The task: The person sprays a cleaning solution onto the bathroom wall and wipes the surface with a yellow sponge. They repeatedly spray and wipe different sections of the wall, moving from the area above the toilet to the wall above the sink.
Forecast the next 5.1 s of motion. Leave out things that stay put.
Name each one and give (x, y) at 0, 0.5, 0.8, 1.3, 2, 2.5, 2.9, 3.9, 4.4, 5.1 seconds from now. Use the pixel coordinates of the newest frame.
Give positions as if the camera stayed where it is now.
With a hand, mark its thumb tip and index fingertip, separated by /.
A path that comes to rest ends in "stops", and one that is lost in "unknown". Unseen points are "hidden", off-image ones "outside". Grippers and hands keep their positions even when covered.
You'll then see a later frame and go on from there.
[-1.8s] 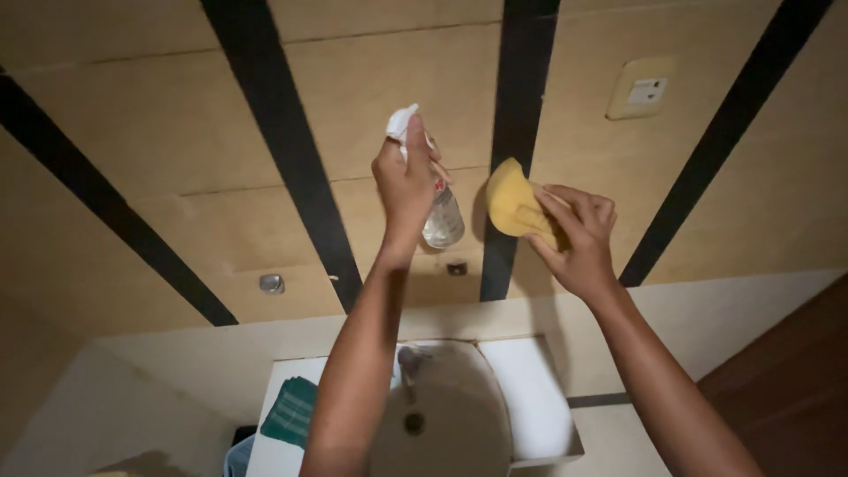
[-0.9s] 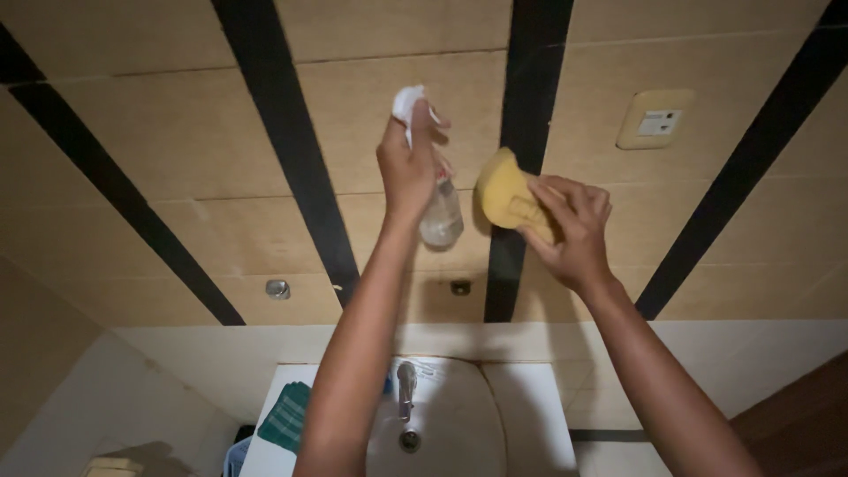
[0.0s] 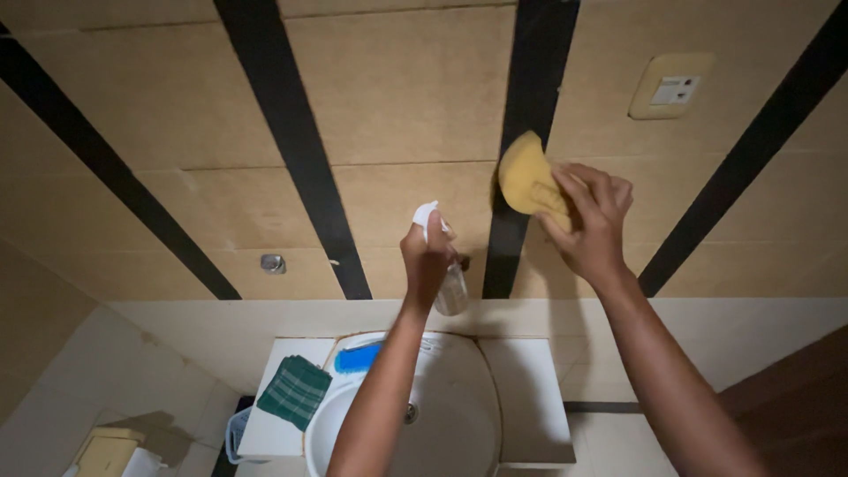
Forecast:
clear spray bottle with white trigger: (449, 272) (433, 286) (418, 290) (423, 297) (419, 312) (419, 316) (439, 281) (472, 183) (440, 241) (414, 272)
yellow sponge: (531, 179) (456, 86) (436, 216) (450, 62) (435, 224) (438, 154) (453, 223) (458, 251) (472, 111) (432, 233)
left hand: (436, 214)/(447, 229) (402, 236)/(424, 233) (377, 238)/(405, 235) (385, 244)/(414, 241) (381, 257)/(409, 257) (384, 264)/(414, 262) (406, 225)/(435, 231) (426, 105)/(461, 129) (388, 179)/(425, 176) (365, 217)/(397, 211)
right hand: (538, 216)/(555, 169) (481, 127)/(472, 80) (460, 234)/(441, 214) (492, 90)/(476, 63) (456, 244)/(442, 223) (460, 177)/(449, 146) (462, 236)/(458, 215) (470, 257)/(461, 244) (509, 145)/(489, 113) (464, 245)/(444, 229)

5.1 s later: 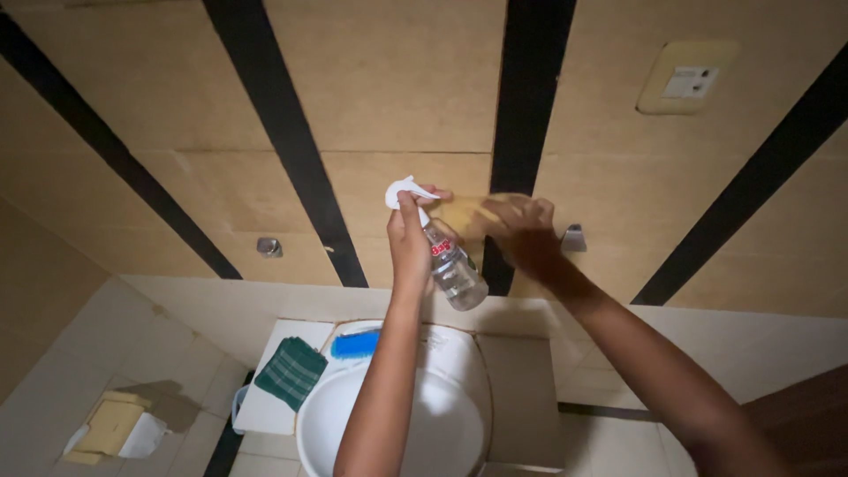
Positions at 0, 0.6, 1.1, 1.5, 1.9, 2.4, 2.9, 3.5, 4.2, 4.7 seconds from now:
clear spray bottle with white trigger: (444, 252) (442, 323) (434, 333) (422, 348) (439, 353) (439, 336) (434, 330) (433, 341) (367, 350) (345, 321)
yellow sponge: (464, 215) (474, 203) (457, 238) (420, 233) (479, 251) (471, 256) (474, 260) (440, 275) (365, 241) (378, 237)
left hand: (399, 193)/(431, 190) (405, 271)/(431, 270) (393, 285)/(420, 284) (380, 303)/(407, 302) (404, 302)/(430, 303) (400, 293)/(424, 304) (396, 287)/(420, 298) (394, 298)/(419, 302) (323, 312)/(353, 312) (314, 274)/(341, 281)
right hand: (494, 229)/(476, 212) (500, 221)/(486, 196) (478, 253)/(469, 238) (443, 246)/(431, 229) (504, 266)/(486, 242) (500, 282)/(485, 253) (501, 279)/(484, 254) (453, 278)/(452, 265) (391, 251)/(372, 237) (390, 253)/(380, 238)

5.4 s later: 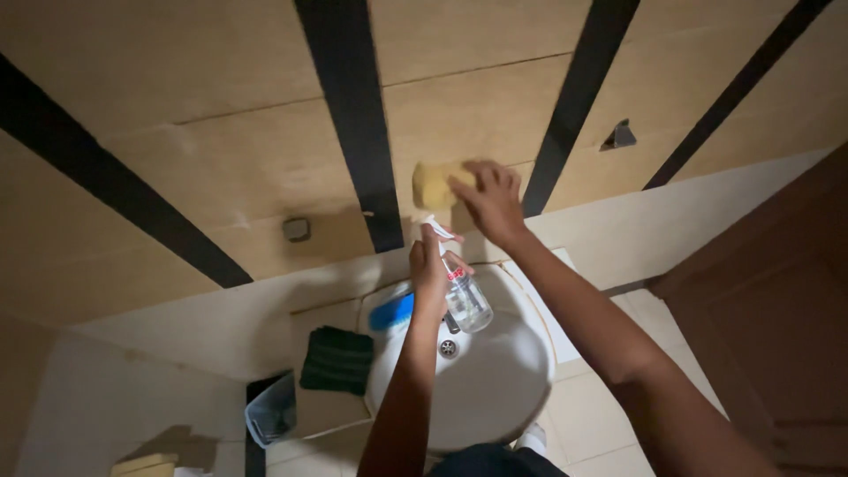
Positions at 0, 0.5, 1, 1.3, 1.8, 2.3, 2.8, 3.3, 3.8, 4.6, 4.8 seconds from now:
clear spray bottle with white trigger: (457, 278) (466, 259) (470, 242) (462, 230) (436, 231) (414, 226) (406, 191) (407, 184) (393, 205) (408, 132) (400, 138)
yellow sponge: (439, 184) (452, 196) (454, 192) (453, 192) (450, 120) (433, 187) (443, 181) (434, 167) outside (425, 202) (421, 154)
left hand: (425, 225)/(451, 234) (428, 210)/(452, 219) (427, 200)/(445, 202) (414, 189)/(439, 193) (397, 184)/(419, 184) (375, 181)/(400, 192) (361, 138)/(389, 151) (364, 123)/(391, 126) (349, 148)/(374, 144) (354, 60)/(390, 73) (338, 68)/(374, 63)
right hand: (466, 196)/(451, 176) (478, 204)/(456, 190) (478, 205)/(455, 188) (479, 203)/(456, 186) (474, 134)/(455, 110) (454, 196)/(438, 175) (458, 199)/(446, 175) (447, 185)/(436, 160) (442, 26)/outside (443, 205)/(432, 178) (444, 195)/(443, 160)

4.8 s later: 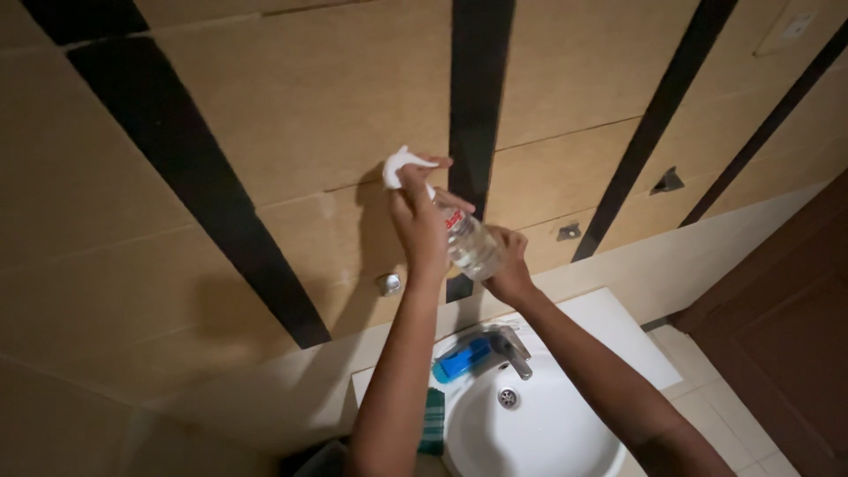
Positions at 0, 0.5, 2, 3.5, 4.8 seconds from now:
clear spray bottle with white trigger: (456, 224) (449, 243) (411, 346) (448, 401) (421, 385)
yellow sponge: (457, 231) (462, 38) (389, 185) (510, 335) (468, 325)
left hand: (403, 167)/(429, 160) (393, 188)/(423, 178) (362, 307)/(387, 294) (410, 353)/(429, 352) (387, 342)/(406, 344)
right hand: (476, 267)/(474, 234) (502, 68)/(492, 19) (421, 212)/(405, 184) (518, 364)/(528, 333) (481, 348)/(484, 318)

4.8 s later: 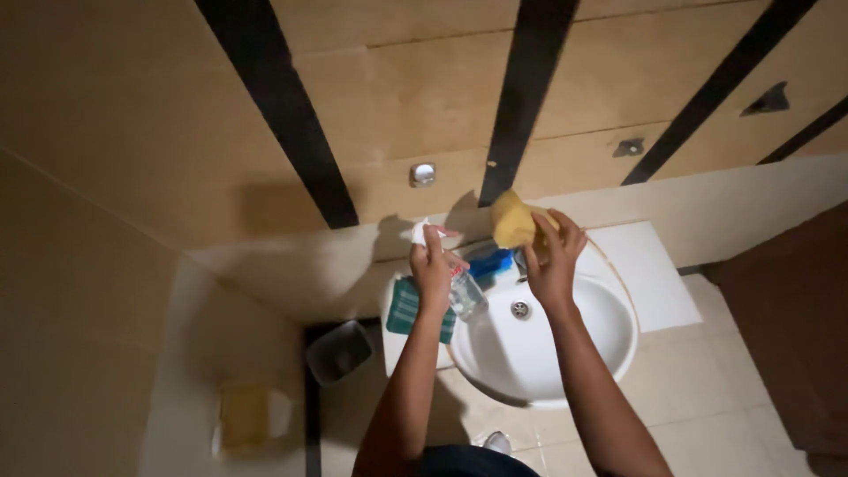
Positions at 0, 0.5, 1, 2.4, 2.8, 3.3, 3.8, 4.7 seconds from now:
clear spray bottle with white trigger: (457, 274) (463, 276) (461, 287) (424, 269) (394, 259) (391, 258) (390, 227) (390, 114)
yellow sponge: (515, 223) (509, 160) (487, 226) (463, 114) (383, 177) outside (401, 181) (401, 179)
left hand: (427, 228)/(446, 233) (444, 225)/(465, 237) (442, 237)/(464, 249) (382, 227)/(406, 224) (343, 219)/(374, 211) (340, 218)/(370, 210) (340, 183)/(370, 177) (313, 43)/(364, 57)
right hand: (524, 248)/(535, 217) (522, 181)/(524, 153) (508, 231)/(495, 215) (491, 138)/(488, 107) (422, 188)/(394, 167) (443, 23)/outside (423, 186)/(408, 170) (425, 176)/(411, 157)

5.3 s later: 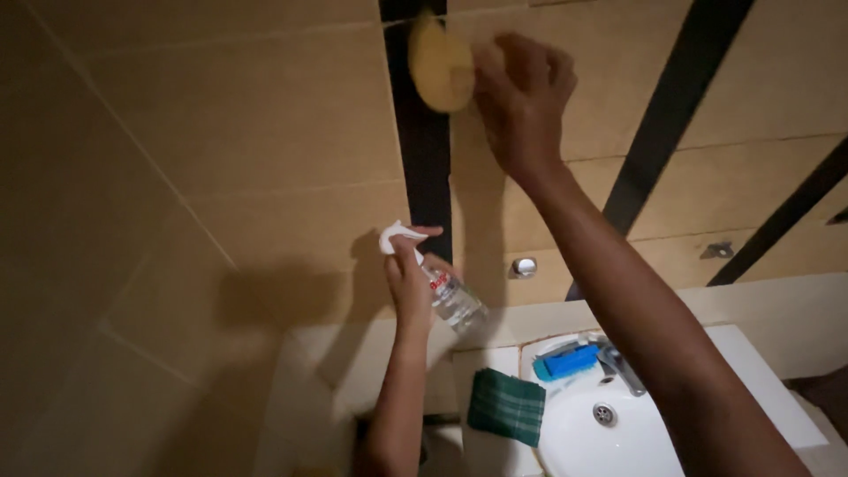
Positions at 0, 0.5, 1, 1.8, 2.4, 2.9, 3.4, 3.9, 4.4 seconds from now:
clear spray bottle with white trigger: (441, 284) (431, 302) (430, 330) (433, 353) (438, 364) (420, 369) (416, 387) (416, 403) (427, 399)
yellow sponge: (443, 65) (400, 203) (412, 174) (447, 307) (465, 316) (423, 285) (417, 295) (420, 322) (416, 256)
left hand: (393, 235)/(425, 233) (381, 256)/(414, 251) (380, 285)/(411, 280) (395, 307)/(418, 316) (396, 316)/(421, 329) (377, 328)/(403, 330) (379, 344)/(401, 346) (384, 354)/(405, 357) (394, 350)/(416, 355)
right hand: (485, 88)/(476, 57) (446, 211)/(418, 186) (449, 192)/(434, 165) (472, 318)/(458, 300) (480, 326)/(473, 308) (449, 292)/(437, 275) (444, 304)/(428, 287) (450, 327)/(429, 309) (446, 265)/(430, 249)

